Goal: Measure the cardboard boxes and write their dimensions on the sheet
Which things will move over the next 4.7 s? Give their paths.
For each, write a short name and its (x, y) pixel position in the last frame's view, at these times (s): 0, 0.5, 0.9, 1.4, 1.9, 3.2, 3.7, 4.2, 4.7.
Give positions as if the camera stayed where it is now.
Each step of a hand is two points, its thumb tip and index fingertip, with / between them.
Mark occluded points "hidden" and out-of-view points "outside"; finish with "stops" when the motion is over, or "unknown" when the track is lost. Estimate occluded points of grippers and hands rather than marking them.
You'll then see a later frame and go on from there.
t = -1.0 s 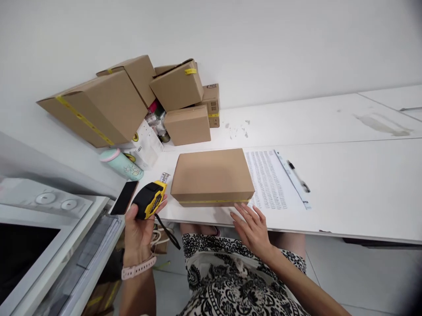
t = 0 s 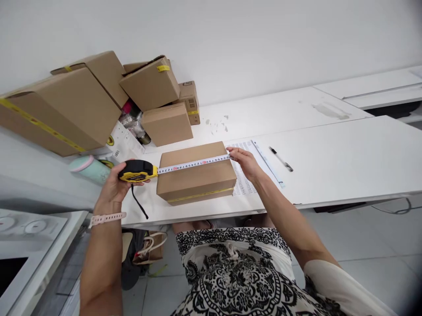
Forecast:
yellow and black tape measure: (138, 171) (140, 172) (141, 174) (139, 178) (134, 182) (129, 182) (129, 182) (124, 199) (219, 244)
left hand: (128, 163)/(136, 161) (132, 163)/(141, 165) (132, 166)/(142, 168) (129, 171)/(139, 172) (126, 174)/(137, 176) (119, 174)/(131, 178) (119, 175)/(132, 177) (113, 198)/(131, 187) (217, 263)/(216, 207)
right hand: (231, 152)/(232, 156) (224, 153)/(228, 156) (225, 152)/(228, 155) (224, 153)/(227, 152) (220, 155)/(223, 154) (221, 155)/(224, 153) (221, 155)/(224, 154) (224, 146)/(227, 148) (190, 141)/(193, 144)

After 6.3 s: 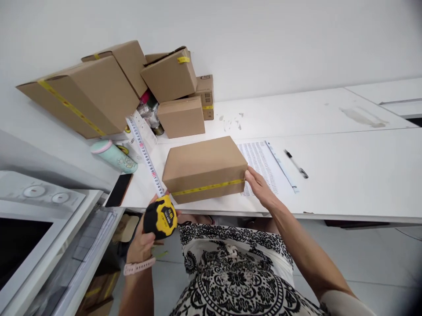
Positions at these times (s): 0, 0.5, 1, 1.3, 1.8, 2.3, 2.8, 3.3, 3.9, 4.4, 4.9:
yellow and black tape measure: (161, 218) (186, 232) (230, 258) (234, 265) (238, 265) (240, 264) (240, 264) (237, 265) (222, 237) (177, 162) (178, 165)
pen with black cap: (296, 164) (296, 164) (296, 164) (296, 164) (296, 164) (296, 164) (296, 164) (296, 164) (296, 164) (296, 164) (299, 152)
right hand: (246, 170)/(236, 161) (235, 150)/(238, 137) unknown

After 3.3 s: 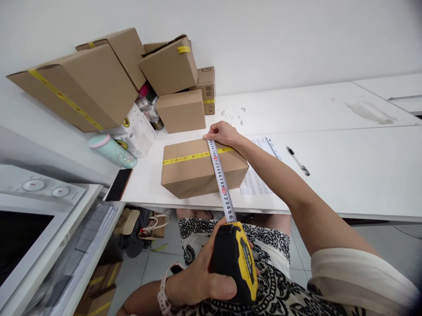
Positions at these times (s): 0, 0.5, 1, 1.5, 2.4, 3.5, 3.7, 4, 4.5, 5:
yellow and black tape measure: (235, 262) (218, 235) (170, 159) (167, 165) (162, 140) stops
pen with black cap: (298, 161) (298, 161) (298, 161) (304, 148) (310, 137) (295, 147) stops
printed paper sheets: (264, 168) (264, 168) (264, 168) (264, 168) (265, 178) (265, 188) stops
left hand: (233, 294)/(237, 221) (230, 268)/(206, 188) (191, 167)/(177, 131) (198, 164)/(191, 142) (283, 187)/(281, 168) (278, 184)/(273, 167) stops
right hand: (204, 137)/(212, 139) (207, 163)/(212, 165) (305, 154)/(302, 154) (303, 151)/(301, 152) (308, 129)/(297, 138) (273, 153)/(278, 157) stops

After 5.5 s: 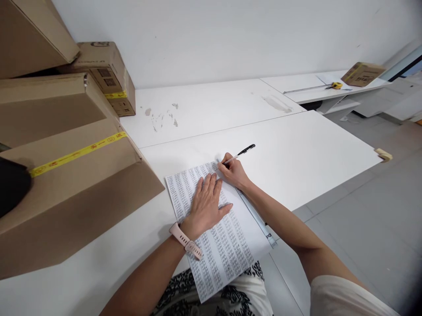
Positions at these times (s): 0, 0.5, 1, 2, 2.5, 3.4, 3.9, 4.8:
yellow and black tape measure: (13, 185) (13, 185) (13, 185) (13, 185) (13, 185) (13, 185) (52, 176) (62, 265)
pen with black cap: (238, 155) (238, 155) (238, 154) (238, 153) (238, 153) (238, 168) (238, 169) (239, 173)
right hand: (219, 165)/(224, 167) (219, 165)/(224, 166) (219, 164)/(225, 166) (220, 164)/(226, 166) (221, 165)/(226, 166) (237, 157)/(229, 152) (221, 147)/(221, 133) (153, 309)/(117, 310)

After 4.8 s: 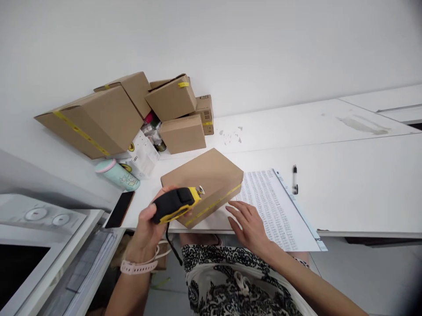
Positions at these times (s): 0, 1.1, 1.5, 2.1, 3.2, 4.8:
yellow and black tape measure: (175, 204) (140, 210) (139, 213) (141, 214) (248, 254) (198, 272)
left hand: (157, 201)/(175, 189) (131, 204)/(140, 199) (130, 205)/(139, 200) (123, 211)/(137, 202) (240, 292)/(228, 226) outside/(170, 237)
right hand: (232, 219)/(223, 205) (223, 154)/(220, 157) (218, 158)/(219, 154) (213, 162)/(215, 160) (181, 158)/(188, 161) (219, 142)/(218, 150)

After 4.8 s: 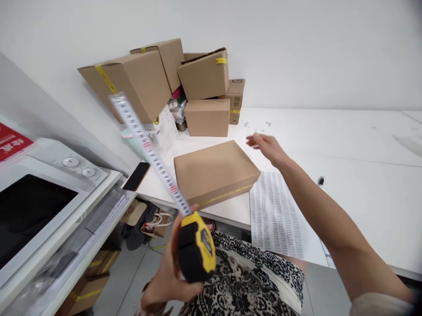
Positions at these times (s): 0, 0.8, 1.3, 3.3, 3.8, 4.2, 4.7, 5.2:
closed cardboard box with yellow tape: (216, 174) (200, 177) (215, 166) (222, 162) stops
yellow and black tape measure: (196, 248) (176, 192) (211, 172) (219, 224) (208, 148) (212, 149) stops
pen with black cap: (320, 183) (320, 183) (320, 183) (320, 183) (320, 183) (333, 185) (335, 178) (337, 177)
left hand: (201, 288)/(185, 213) (170, 205)/(176, 170) (212, 175)/(217, 155) (223, 241)/(212, 183) (228, 158)/(215, 129) (231, 154)/(238, 137) (314, 214)/(308, 192) (312, 212)/(306, 191)
right hand: (252, 132)/(245, 141) (231, 165)/(223, 163) (227, 191)/(232, 162) (237, 142)/(228, 138) (332, 179)/(338, 182) (333, 182)/(326, 178) (328, 169)/(311, 167) (308, 173)/(309, 177)

